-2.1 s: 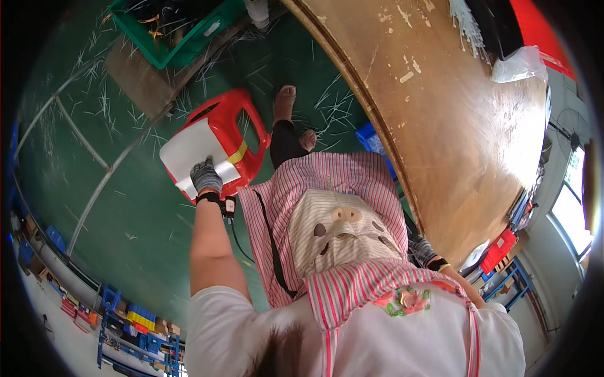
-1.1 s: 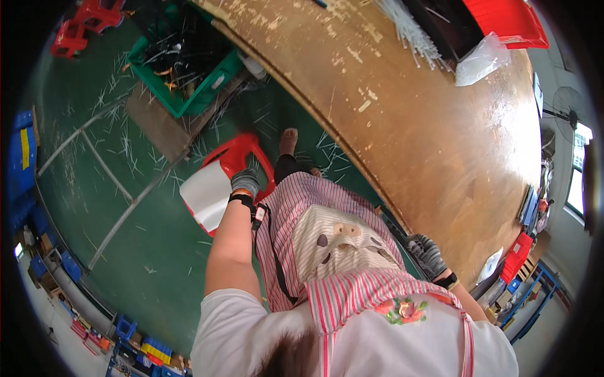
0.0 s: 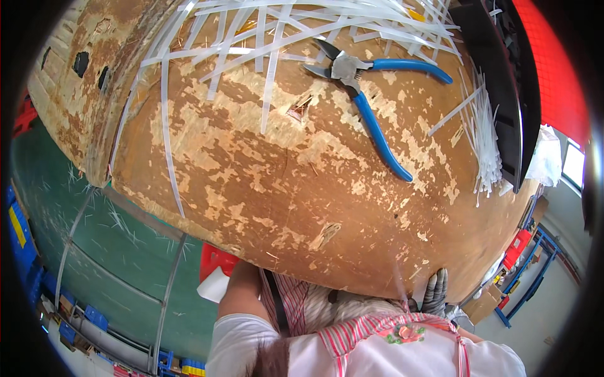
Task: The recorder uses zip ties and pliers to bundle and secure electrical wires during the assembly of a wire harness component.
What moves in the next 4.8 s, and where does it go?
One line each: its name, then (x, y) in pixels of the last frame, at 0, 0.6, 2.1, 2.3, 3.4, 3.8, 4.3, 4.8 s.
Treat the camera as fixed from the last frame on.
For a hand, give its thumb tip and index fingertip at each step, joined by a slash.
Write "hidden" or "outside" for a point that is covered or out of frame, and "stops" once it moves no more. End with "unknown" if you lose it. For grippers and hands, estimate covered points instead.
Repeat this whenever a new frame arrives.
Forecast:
red plastic stool with white seat pad: (219, 267) (193, 215) (193, 215) (193, 215) hidden hidden hidden hidden
black switch wire harness: hidden hidden hidden (132, 156) (169, 364) (234, 271) (192, 182) (143, 113)
left hand: (256, 241)/(253, 234) (228, 218)/(225, 214) (164, 135)/(161, 132) (140, 157)/(143, 160) outside (195, 327)/(169, 374) (192, 214)/(169, 160) (136, 162)/(116, 105)

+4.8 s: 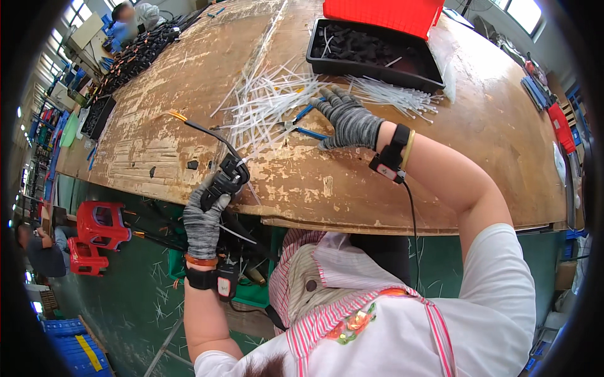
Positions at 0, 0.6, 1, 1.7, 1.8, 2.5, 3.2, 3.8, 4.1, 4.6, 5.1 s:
blue-handled cutting pliers: (304, 124) (301, 131) (267, 148) (247, 158) (246, 157) (288, 220) (269, 197) (285, 163) (283, 166) (276, 159) (290, 146)
black switch wire harness: (229, 175) (224, 174) (218, 167) (217, 169) (217, 169) (272, 218) (254, 233) (252, 179) (251, 181) stops
left hand: (230, 197)/(215, 176) (235, 189)/(217, 175) (226, 179)/(223, 182) (225, 181)/(222, 179) (225, 180)/(223, 179) (266, 239)/(248, 203) (250, 235)/(241, 219) (262, 187)/(248, 181) (262, 188)/(249, 180) (265, 189)/(249, 178) (268, 189)/(249, 181)
right hand: (323, 148)/(314, 98) (320, 140)/(316, 117) (282, 157)/(274, 134) (252, 171)/(254, 161) (251, 170)/(254, 162) (262, 198)/(260, 206) (270, 212)/(265, 203) (298, 172)/(283, 147) (294, 173)/(280, 151) (286, 162)/(272, 143) (298, 159)/(297, 136)

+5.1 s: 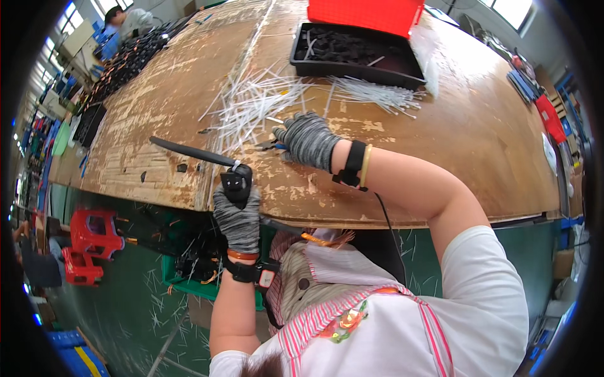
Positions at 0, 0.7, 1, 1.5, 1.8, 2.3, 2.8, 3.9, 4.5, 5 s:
blue-handled cutting pliers: (277, 146) (296, 140) (296, 140) (296, 140) (296, 140) (296, 140) (296, 140) (302, 143) (325, 149) (351, 155)
black switch wire harness: (237, 181) (412, 154) (519, 107) (467, 102) (452, 79) (461, 70) (454, 68) stops
left hand: (257, 188)/(237, 181) (299, 174)/(287, 131) (275, 173)/(263, 148) (294, 198)/(290, 186) (305, 198)/(298, 187) (305, 194)/(301, 185) (308, 194)/(306, 183) (217, 250)/(210, 246) (251, 255)/(249, 253) (154, 254)/(162, 256)
right hand: (285, 158)/(283, 136) (431, 163)/(438, 159) (518, 126)/(517, 121) (440, 101)/(441, 103) (443, 109)/(452, 97) (436, 107)/(439, 98) (440, 129)/(447, 111) (320, 152)/(303, 131) (327, 162)/(330, 148) (348, 171)/(348, 157)

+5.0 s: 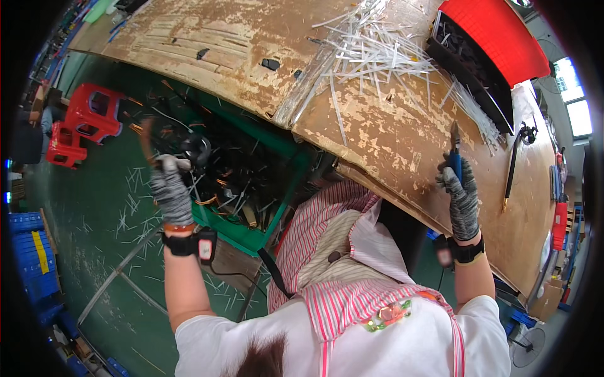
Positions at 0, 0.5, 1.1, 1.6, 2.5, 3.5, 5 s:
blue-handled cutting pliers: (456, 158) (390, 199) (406, 122) (422, 113) (367, 102) (427, 166) (394, 108)
black switch wire harness: (195, 151) (397, 216) (378, 176) (327, 103) (319, 99) (380, 191) (348, 116)
left hand: (168, 160)/(175, 165) (381, 92)/(406, 112) (376, 193)/(395, 147) (334, 118)/(313, 81) (323, 111)/(307, 87) (383, 237)/(375, 200) (363, 130)/(351, 112)
right hand: (445, 170)/(445, 156) (371, 223)/(372, 177) (398, 122)/(394, 123) (411, 122)/(406, 106) (358, 115)/(359, 117) (409, 191)/(379, 178) (393, 122)/(391, 107)

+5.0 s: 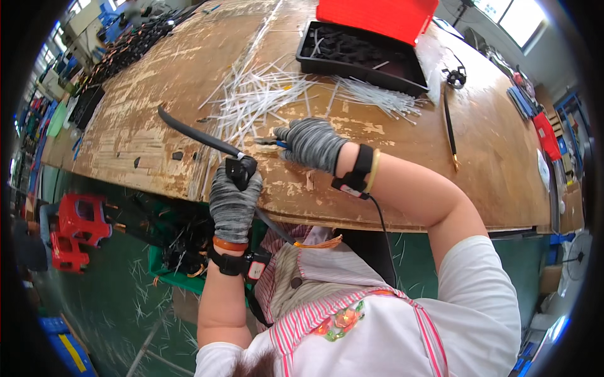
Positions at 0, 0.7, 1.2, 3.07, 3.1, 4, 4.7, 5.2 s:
black switch wire harness: (241, 170) (354, 203) (504, 111) (454, 73) stops
left hand: (257, 174)/(244, 165) (315, 209)/(317, 174) (280, 185)/(274, 167) (286, 195)/(283, 186) (286, 195)/(283, 186) (234, 242)/(228, 237) (218, 259)/(216, 253) (216, 267)/(214, 260)
right hand: (284, 154)/(281, 141) (356, 175)/(360, 166) (500, 118)/(497, 122) (442, 104)/(449, 97) (443, 109)/(450, 102) (372, 213)/(362, 187) (353, 241)/(335, 201) (351, 242)/(336, 203)

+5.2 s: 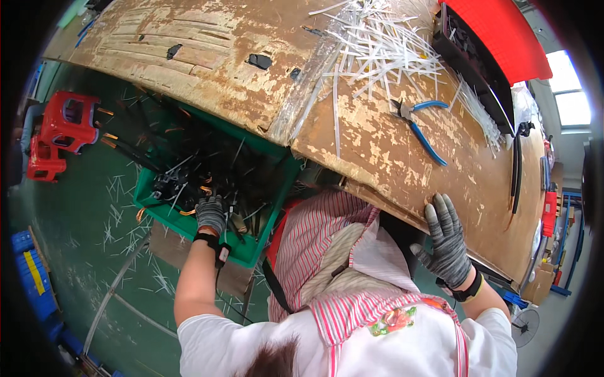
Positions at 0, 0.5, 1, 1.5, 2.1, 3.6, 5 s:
blue-handled cutting pliers: (416, 120) (416, 120) (416, 120) (391, 122) (375, 97) (473, 141) (453, 101)
black switch wire harness: (208, 190) (144, 251) (212, 126) (286, 81) (289, 84) (339, 95) (344, 99)
left hand: (219, 209)/(217, 200) (155, 247)/(153, 239) (257, 129)/(228, 107) (318, 91)/(301, 73) (312, 97)/(298, 80) (341, 104)/(328, 81) (351, 100)/(351, 90)
right hand: (418, 245)/(429, 205) (418, 238)/(426, 205) (444, 175)/(452, 136) (407, 149)/(408, 112) (389, 134)/(382, 90) (466, 152)/(474, 120) (449, 121)/(443, 103)

